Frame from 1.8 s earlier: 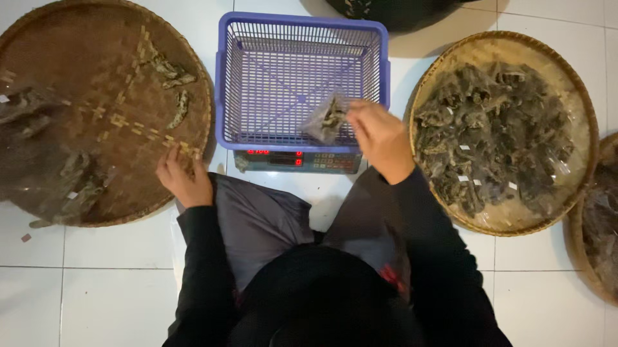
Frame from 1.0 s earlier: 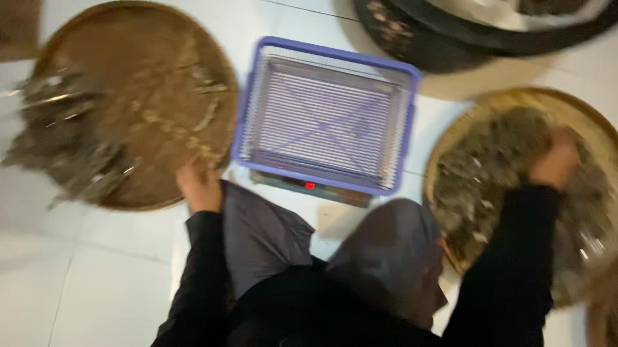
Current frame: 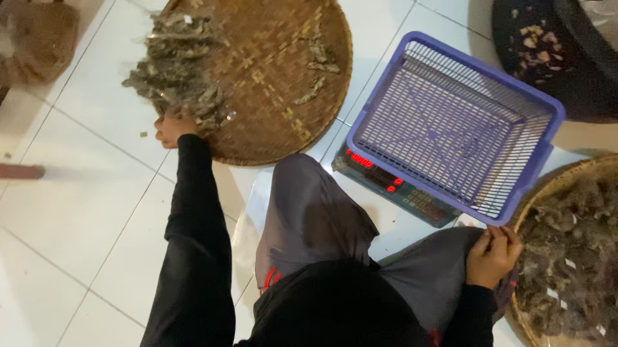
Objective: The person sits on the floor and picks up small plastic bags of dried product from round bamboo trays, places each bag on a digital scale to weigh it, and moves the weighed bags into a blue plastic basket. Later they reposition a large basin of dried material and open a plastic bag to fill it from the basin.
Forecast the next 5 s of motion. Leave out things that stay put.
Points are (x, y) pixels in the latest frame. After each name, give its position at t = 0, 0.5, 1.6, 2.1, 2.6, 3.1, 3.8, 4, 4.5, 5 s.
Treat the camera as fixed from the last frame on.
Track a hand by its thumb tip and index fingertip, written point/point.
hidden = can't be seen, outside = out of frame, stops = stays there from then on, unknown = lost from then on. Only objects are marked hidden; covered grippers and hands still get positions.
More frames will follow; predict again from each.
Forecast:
small clear bag of dried product: (180, 104) (277, 83) (429, 174) stops
long dried product piece: (310, 91) (310, 91) (310, 91) (310, 91) (310, 91) (310, 91) (334, 157) (381, 213) (418, 249) (451, 227)
left hand: (187, 104)/(177, 106) (261, 84)/(265, 79) (423, 221)/(443, 216) (320, 151)/(316, 138) (301, 146)/(294, 134) (311, 107)/(306, 84) (338, 195)/(337, 184) (385, 266)/(389, 252) (446, 311)/(447, 294) (429, 240)/(421, 218)
right hand: (489, 231)/(490, 229) (499, 242)/(501, 238) (511, 256)/(512, 252) (511, 254)/(513, 250) (508, 251)/(508, 246) (501, 239)/(502, 234) (502, 251)/(503, 248) (506, 261)/(507, 256) (478, 305)/(481, 298) (498, 289)/(511, 292)

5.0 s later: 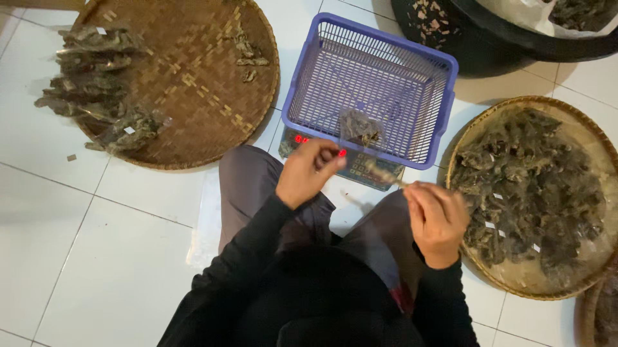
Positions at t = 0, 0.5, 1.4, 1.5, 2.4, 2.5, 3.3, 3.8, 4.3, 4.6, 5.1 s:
long dried product piece: (384, 175) (364, 139) hidden hidden hidden hidden hidden hidden hidden hidden hidden
small dried product piece: (249, 75) (249, 75) (249, 75) (249, 75) (249, 75) (249, 75) (249, 75) (260, 99) (276, 132) (290, 136) (281, 113)
left hand: (344, 165)/(336, 150) (343, 145)/(337, 145) (311, 142)/(311, 146) (285, 142)/(288, 148) (235, 95)/(231, 91) (237, 80)/(231, 74) (252, 71)/(247, 64) (370, 150)/(372, 135) (286, 138)/(280, 123) (291, 144)/(287, 128) (283, 127)/(279, 114)
right hand: (403, 190)/(409, 186) (359, 151)/(357, 144) (411, 147)/(412, 142) (434, 155)/(434, 151) (445, 179)/(448, 174) (443, 178)/(446, 172) (433, 168)/(434, 165) (446, 184)/(447, 182) (447, 180)/(448, 178) (446, 181)/(446, 177) (432, 178)/(448, 169)

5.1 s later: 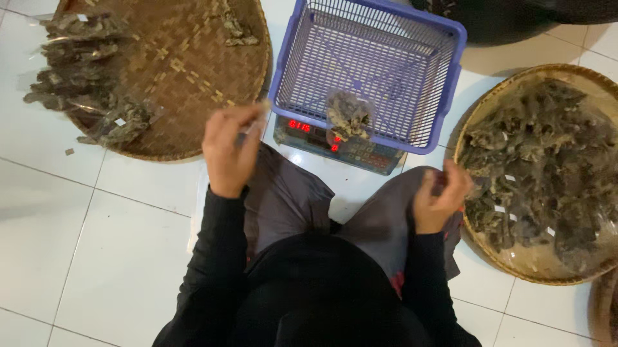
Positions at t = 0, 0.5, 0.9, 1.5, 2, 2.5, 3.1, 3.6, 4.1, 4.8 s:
small clear bag of dried product: (349, 115) (342, 119) (395, 94) hidden hidden hidden hidden hidden hidden hidden
small clear bag of dried product: (121, 123) (121, 123) (121, 123) (121, 123) (121, 123) (121, 123) (121, 123) (128, 101) (196, 31) (380, 99)
small dried product piece: (265, 105) (186, 125) hidden hidden hidden hidden hidden hidden hidden hidden
left hand: (260, 125)/(254, 111) (192, 121)/(187, 120) (242, 116)/(236, 110) (253, 100)/(247, 94) (251, 90)/(246, 85) (247, 86)/(243, 82) (103, 103)/(65, 120) (83, 109)/(78, 107) (130, 50)/(131, 37) (359, 131)/(371, 118)
right hand: (430, 171)/(446, 161) (368, 145)/(365, 135) (464, 87)/(460, 82) (585, 97)/(584, 99) (530, 118)/(528, 122) (519, 129)/(517, 133) (467, 155)/(467, 153) (458, 158)/(456, 154) (467, 164)/(465, 161) (476, 175)/(475, 168)

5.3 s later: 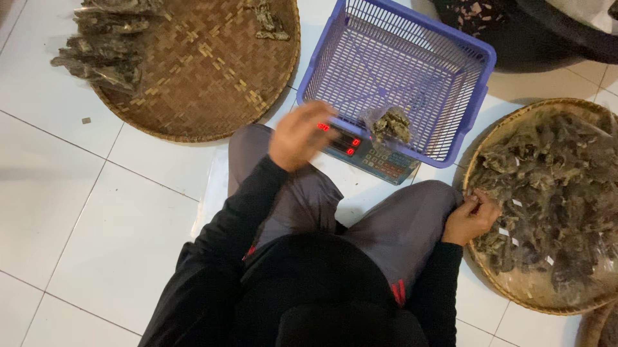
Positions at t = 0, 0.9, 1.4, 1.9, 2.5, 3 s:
small clear bag of dried product: (388, 126) (388, 126) (372, 118) (375, 112) (378, 106) (405, 105)
left hand: (335, 134)/(331, 116) (249, 111)/(238, 100) (246, 107)/(236, 99) stops
right hand: (476, 198)/(477, 191) (435, 162)/(441, 161) (377, 123)/(382, 113) (384, 121)/(386, 112) (382, 118)/(384, 111) (436, 101)/(434, 88)

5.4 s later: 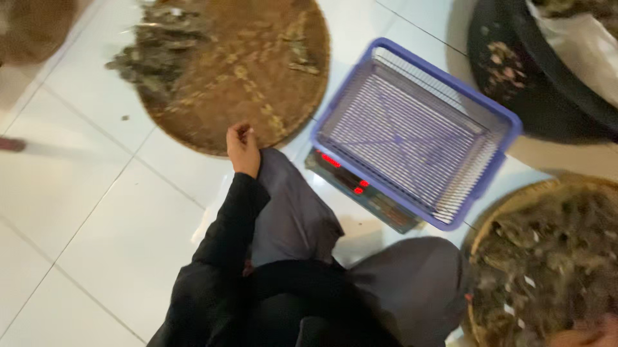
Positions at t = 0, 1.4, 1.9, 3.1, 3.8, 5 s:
small clear bag of dried product: (174, 21) outside (313, 57) (379, 183) (379, 183) outside
left hand: (250, 128)/(245, 123) outside (271, 49)/(273, 35) (259, 147)/(248, 131) (254, 142)/(244, 129) (251, 146)/(245, 135)
right hand: (588, 314)/(596, 311) (445, 232)/(453, 228) (448, 269)/(452, 266) (464, 293)/(468, 285) (426, 252)/(447, 245) outside

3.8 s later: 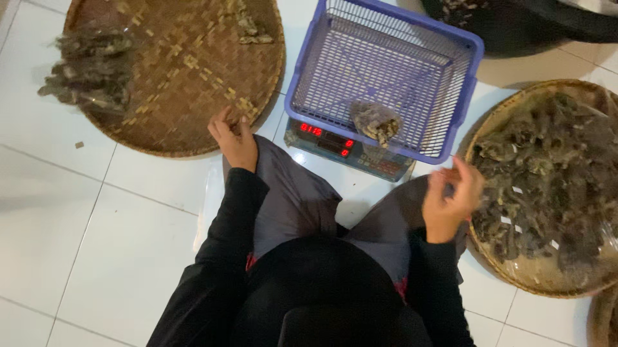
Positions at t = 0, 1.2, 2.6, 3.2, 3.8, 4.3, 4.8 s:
small clear bag of dried product: (376, 122) outside hidden hidden hidden hidden hidden
small clear bag of dried product: (95, 46) (95, 46) (95, 46) (95, 46) (94, 36) (199, 1) (387, 77)
left hand: (242, 119)/(228, 107) (239, 124)/(230, 114) (146, 85)/(127, 83) (28, 9)/outside (37, 6)/(33, 7) outside (372, 98)/(385, 90)
right hand: (437, 170)/(455, 157) outside (454, 194)/(463, 187) (432, 159)/(441, 157) (436, 166)/(443, 165) (439, 183)/(443, 180) (449, 199)/(453, 195)

